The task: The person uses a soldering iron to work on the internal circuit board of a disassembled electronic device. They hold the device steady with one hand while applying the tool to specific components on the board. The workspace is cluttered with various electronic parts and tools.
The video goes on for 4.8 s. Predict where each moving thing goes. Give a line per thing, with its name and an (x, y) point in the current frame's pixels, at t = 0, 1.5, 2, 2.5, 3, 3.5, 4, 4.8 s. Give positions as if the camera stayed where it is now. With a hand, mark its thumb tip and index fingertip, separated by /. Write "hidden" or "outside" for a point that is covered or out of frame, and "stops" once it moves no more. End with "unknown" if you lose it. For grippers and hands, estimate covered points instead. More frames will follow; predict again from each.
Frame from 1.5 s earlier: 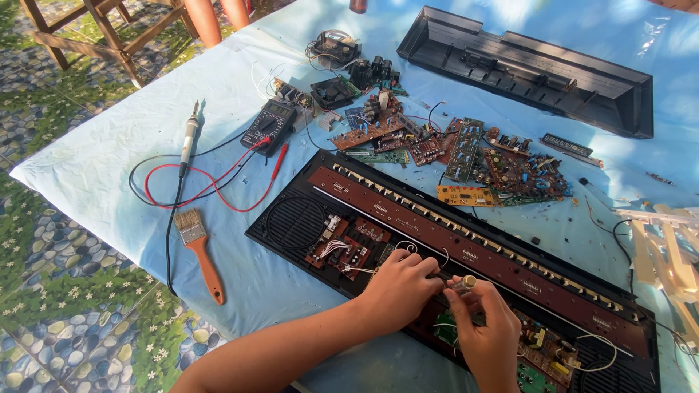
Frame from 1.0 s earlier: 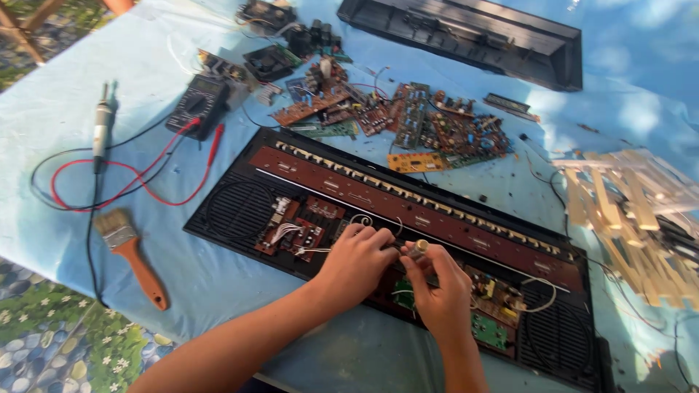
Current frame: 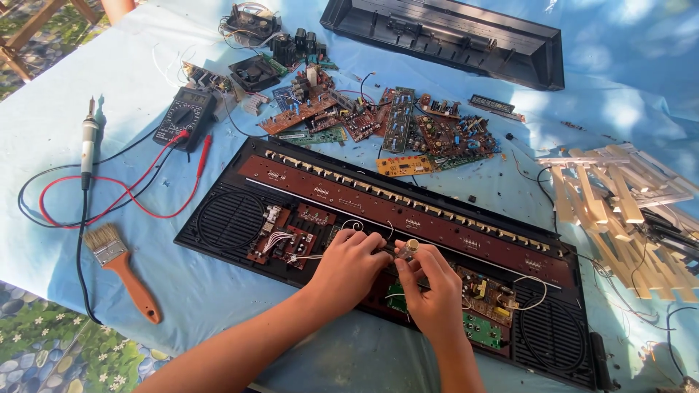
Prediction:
clear-handled screwdriver: (406, 250) (408, 250) (409, 246) (410, 252) (424, 249) (424, 251) (425, 252) (428, 246)
right hand: (399, 262)/(395, 249) (398, 262)/(401, 249) (401, 261)/(404, 242) (398, 264)/(406, 256) (411, 260)/(414, 244) (416, 258)/(415, 247) (420, 256)/(418, 244) (421, 255)/(443, 229)

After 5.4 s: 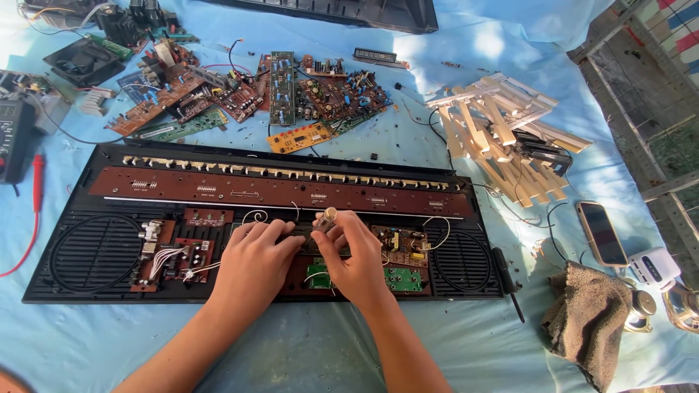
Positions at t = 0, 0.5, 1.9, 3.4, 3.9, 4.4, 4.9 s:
right hand: (318, 231)/(320, 212) (322, 229)/(320, 210) (317, 233)/(320, 225) (323, 233)/(325, 199) (316, 238)/(320, 221) stops

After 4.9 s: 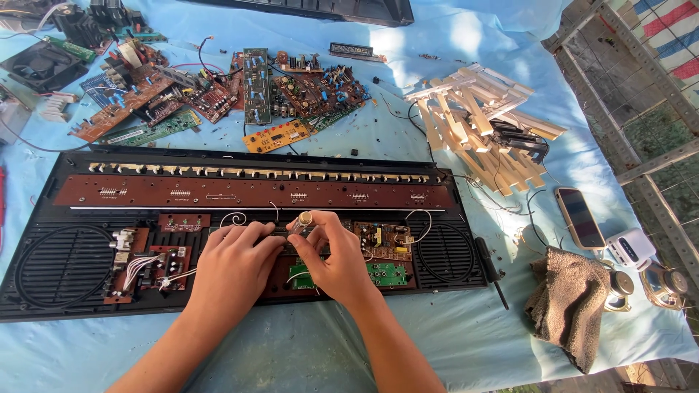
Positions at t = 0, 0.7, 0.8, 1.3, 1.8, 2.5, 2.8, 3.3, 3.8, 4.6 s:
right hand: (293, 240)/(297, 219) (292, 239)/(295, 220) (292, 241)/(297, 218) (293, 238)/(295, 221) (292, 236)/(293, 219) (291, 237)/(291, 220) (289, 240)/(289, 228) stops

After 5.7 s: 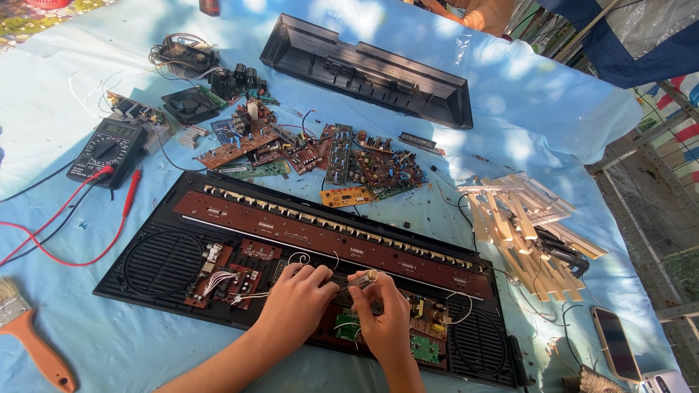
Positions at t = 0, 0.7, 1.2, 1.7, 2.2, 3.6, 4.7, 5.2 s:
clear-handled screwdriver: (362, 281) (362, 278) (359, 280) (360, 277) (359, 277) (376, 278) (367, 281) (385, 275)
right hand: (353, 290)/(353, 278) (355, 288)/(354, 270) (354, 288)/(346, 279) (354, 287)/(348, 266) (354, 287)/(347, 266) (367, 280)/(374, 272) (359, 281)/(360, 272) (377, 278)/(378, 268)

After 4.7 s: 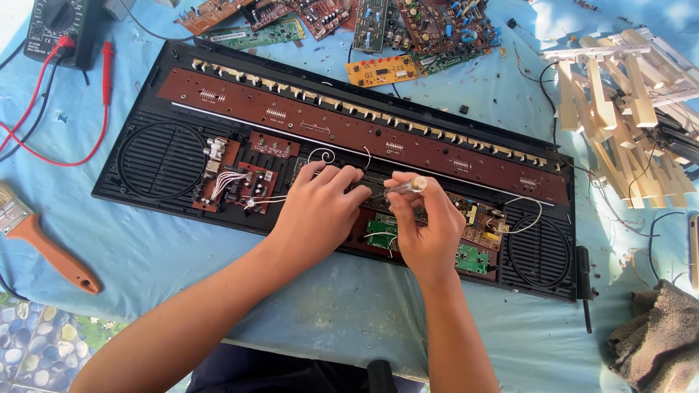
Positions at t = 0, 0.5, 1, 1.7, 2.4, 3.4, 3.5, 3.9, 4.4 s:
clear-handled screwdriver: (404, 188) (429, 181) (414, 184) (417, 186) (408, 186) (406, 190) (404, 202) (407, 188) (409, 193)
right hand: (394, 189)/(395, 176) (419, 185)/(420, 171) (401, 184)/(410, 175) (402, 187)/(407, 177) (396, 188)/(395, 174) (387, 190)/(388, 180) (382, 196)/(397, 190) (384, 187)/(386, 175) (387, 191)/(406, 186)

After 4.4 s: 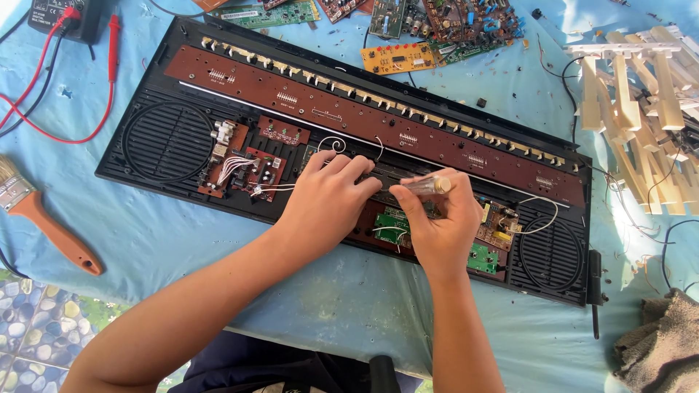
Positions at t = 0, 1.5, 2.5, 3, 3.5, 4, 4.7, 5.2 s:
clear-handled screwdriver: (423, 187) (419, 203) (442, 199) (432, 186) (425, 185) (425, 181) (438, 180) (432, 185)
left hand: (364, 187)/(369, 187) (365, 186)/(368, 189) (365, 185)/(371, 181) (359, 183)/(373, 165) stops
right hand: (399, 184)/(419, 180) (399, 191)/(406, 193) (417, 189)/(429, 187) (408, 176)/(427, 179) (402, 177)/(421, 178) (405, 173)/(413, 169) (413, 171)/(421, 174) (408, 171)/(414, 176)

